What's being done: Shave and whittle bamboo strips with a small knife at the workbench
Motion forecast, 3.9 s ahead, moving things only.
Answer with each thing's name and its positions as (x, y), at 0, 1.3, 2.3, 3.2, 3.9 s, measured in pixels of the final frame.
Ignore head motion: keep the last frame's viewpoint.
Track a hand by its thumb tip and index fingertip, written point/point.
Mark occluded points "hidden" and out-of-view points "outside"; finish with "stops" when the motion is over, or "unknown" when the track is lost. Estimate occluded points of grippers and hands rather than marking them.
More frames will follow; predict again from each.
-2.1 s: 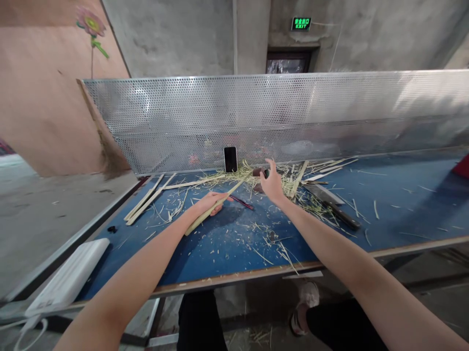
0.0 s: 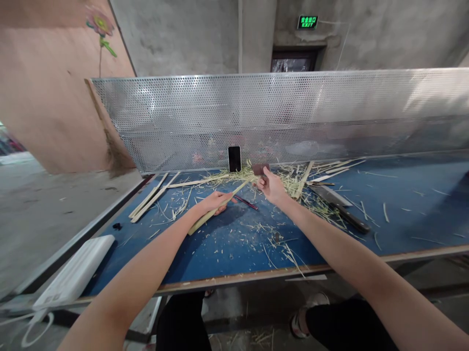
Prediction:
small flat dark brown scraper: (260, 170) (253, 176) (251, 185) (250, 186) (242, 192)
right hand: (264, 166)/(267, 178) (253, 179)/(248, 170) (247, 186)/(244, 179) (246, 187)/(243, 183) (240, 193)/(236, 187)

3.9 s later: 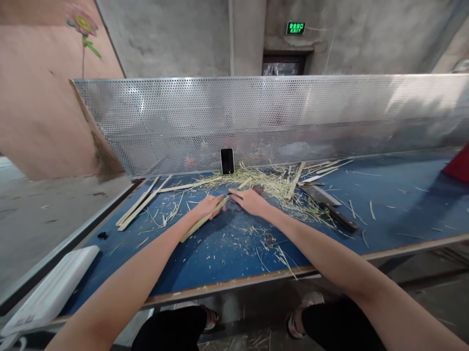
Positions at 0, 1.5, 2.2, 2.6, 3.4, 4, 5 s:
right hand: (233, 195)/(229, 190) (245, 185)/(243, 175) (238, 192)/(235, 190) (239, 191)/(238, 194) (233, 193)/(231, 196) (239, 189)/(239, 192) (237, 185)/(239, 190)

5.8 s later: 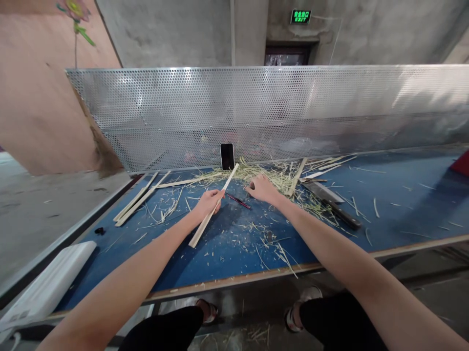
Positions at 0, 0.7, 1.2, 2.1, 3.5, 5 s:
small flat dark brown scraper: (251, 185) (250, 175) (252, 175) (243, 186) (247, 182) (233, 197)
left hand: (227, 189)/(223, 198) (225, 195)/(225, 198) (231, 199)/(228, 200) (231, 199)/(230, 201) (230, 204)/(231, 204) (231, 203)/(229, 205)
right hand: (247, 188)/(251, 189) (252, 172)/(254, 175) (253, 171)/(255, 174) (239, 186)/(239, 191) (244, 185)/(247, 193) (231, 200)/(225, 199)

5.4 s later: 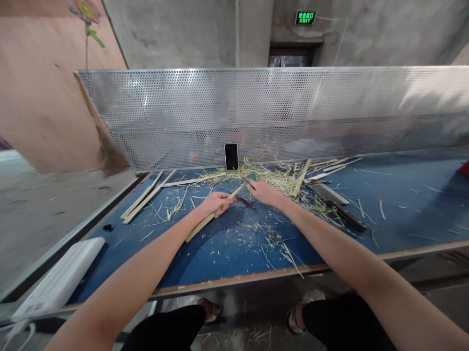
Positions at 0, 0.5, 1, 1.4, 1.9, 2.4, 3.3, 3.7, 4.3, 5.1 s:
small flat dark brown scraper: (249, 184) (245, 185) (241, 192) (243, 186) (243, 188) (243, 188) (249, 183) (242, 188) (245, 184) (253, 179)
right hand: (248, 186)/(245, 177) (246, 191)/(241, 179) (242, 195)/(233, 186) (245, 190)/(239, 181) (243, 191)/(237, 182) (244, 190)/(237, 182) (247, 185)/(243, 177) (240, 190)/(235, 182) (243, 187)/(238, 180) (250, 179)/(249, 180)

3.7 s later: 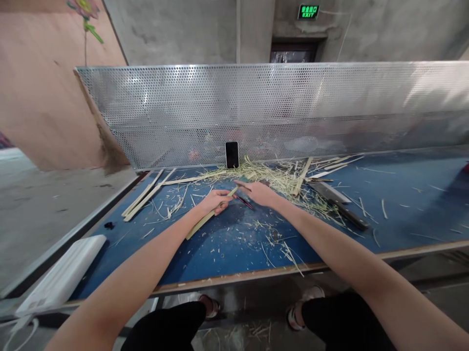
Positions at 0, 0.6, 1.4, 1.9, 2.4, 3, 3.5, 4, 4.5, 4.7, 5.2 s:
small flat dark brown scraper: (243, 186) (246, 183) (254, 177) (246, 184) (236, 194) (246, 185) (253, 174) (255, 173) (256, 174) (250, 179) (244, 182)
right hand: (241, 188)/(235, 180) (243, 185)/(239, 178) (251, 178)/(250, 178) (242, 184)/(241, 186) (233, 197)/(229, 197) (241, 187)/(241, 191) (252, 176)/(254, 185) (253, 175)/(254, 183) (254, 175)/(255, 185) (248, 180)/(251, 190) (243, 184)/(245, 191)

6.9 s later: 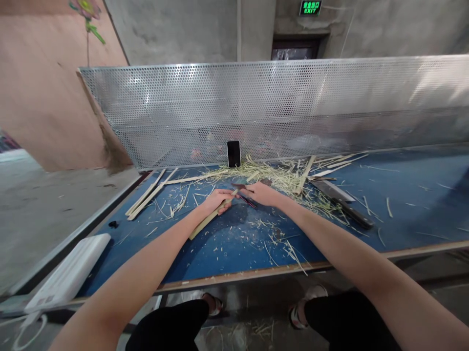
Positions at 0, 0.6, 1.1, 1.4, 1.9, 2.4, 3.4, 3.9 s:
small flat dark brown scraper: (241, 188) (246, 185) (239, 190) (254, 174) (256, 172) (252, 175) (255, 170) (256, 169)
right hand: (241, 191)/(242, 195) (243, 187)/(242, 190) (238, 192)/(236, 193) (252, 177)/(252, 184) (254, 175)/(254, 179) (250, 178)/(250, 183) (255, 173)/(255, 174) (257, 172)/(257, 171)

